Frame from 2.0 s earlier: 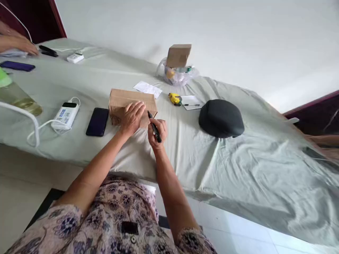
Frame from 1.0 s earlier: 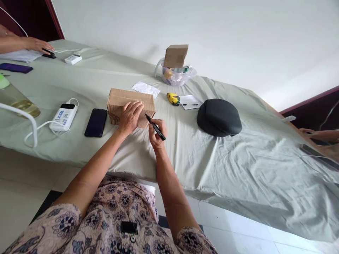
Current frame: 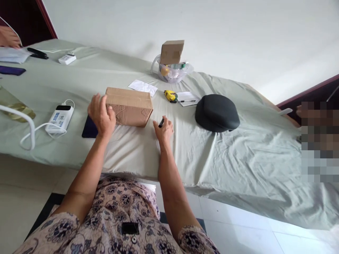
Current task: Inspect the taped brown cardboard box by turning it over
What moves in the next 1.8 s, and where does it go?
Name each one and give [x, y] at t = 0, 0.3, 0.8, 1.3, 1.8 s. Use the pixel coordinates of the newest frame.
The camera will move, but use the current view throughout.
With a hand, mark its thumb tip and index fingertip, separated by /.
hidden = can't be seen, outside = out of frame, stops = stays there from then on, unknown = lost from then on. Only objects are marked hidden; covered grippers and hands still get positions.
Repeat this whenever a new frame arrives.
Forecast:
black marker pen: [162, 123] [163, 123] [156, 128] stops
dark smartphone: [90, 127] [96, 121] [101, 124] [106, 126] [96, 115]
left hand: [112, 109]/[107, 98] [97, 120]/[90, 115] unknown
right hand: [154, 122]/[162, 117] [152, 125]/[162, 119] [160, 118]/[163, 114] [160, 117]/[161, 115] [154, 118]/[148, 121]

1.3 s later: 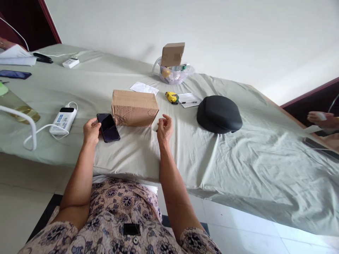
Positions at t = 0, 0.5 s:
dark smartphone: [108, 128] [98, 117]
left hand: [100, 124]/[99, 118] [89, 115]/[84, 108]
right hand: [162, 119]/[162, 116] [155, 119]/[150, 123]

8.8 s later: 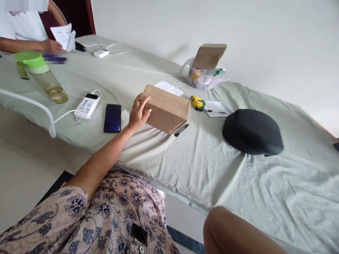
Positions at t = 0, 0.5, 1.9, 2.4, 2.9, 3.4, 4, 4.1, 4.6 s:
taped brown cardboard box: [165, 109] [163, 108] [168, 112] [164, 108] [166, 103] [172, 105] [170, 110] [172, 110] [170, 114]
left hand: [150, 110]/[149, 98] [150, 111]/[148, 98] [155, 113]/[152, 101] [151, 110]/[149, 102] [141, 104]/[142, 99] [154, 116]/[148, 96] [156, 120]/[152, 100] [158, 123]/[155, 105] [162, 121]/[152, 114]

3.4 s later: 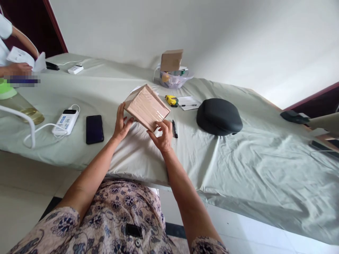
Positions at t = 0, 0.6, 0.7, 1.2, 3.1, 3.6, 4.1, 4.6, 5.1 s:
taped brown cardboard box: [147, 108] [145, 112] [148, 112] [147, 116] [148, 118] [149, 118] [148, 117] [146, 116] [150, 116]
left hand: [133, 120]/[124, 103] [134, 123]/[129, 107] [138, 126]/[133, 110] [141, 123]/[133, 119] [140, 122]/[133, 121] [140, 123]/[134, 121] [140, 121]/[134, 121] [132, 116]/[125, 109] [143, 128]/[142, 119]
right hand: [147, 131]/[154, 122] [154, 129]/[165, 115] [166, 123]/[165, 118] [148, 129]/[158, 123] unknown

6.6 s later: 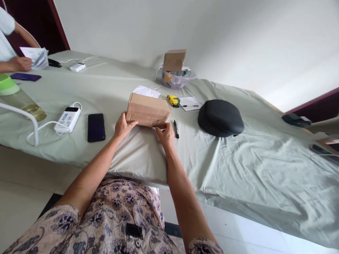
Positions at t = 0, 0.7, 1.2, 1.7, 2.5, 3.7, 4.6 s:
left hand: [137, 122]/[127, 115] [138, 119]/[126, 112] [126, 113]/[127, 114] [126, 122]/[128, 123] [138, 125]/[127, 121] [126, 121]/[127, 120] [133, 118]/[125, 113]
right hand: [156, 126]/[161, 127] [160, 122]/[163, 125] [170, 121]/[169, 123] [161, 130]/[162, 131] [152, 127]/[163, 129] [158, 130]/[163, 131] [159, 124]/[165, 126]

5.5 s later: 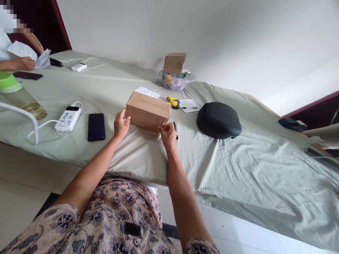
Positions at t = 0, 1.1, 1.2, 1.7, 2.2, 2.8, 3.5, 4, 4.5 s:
left hand: [129, 116]/[126, 110] [151, 133]/[152, 123] [150, 132]/[151, 123] [140, 123]/[141, 114] [134, 128]/[138, 123] [143, 128]/[136, 118] [136, 118]/[135, 112] [126, 111]/[129, 113] [123, 110]/[124, 110]
right hand: [159, 126]/[164, 129] [153, 129]/[165, 121] [154, 129]/[164, 121] [162, 123]/[160, 121] [154, 132]/[155, 132] [148, 128]/[154, 128] [144, 131]/[149, 126] [156, 125]/[161, 124] [168, 122]/[167, 122]

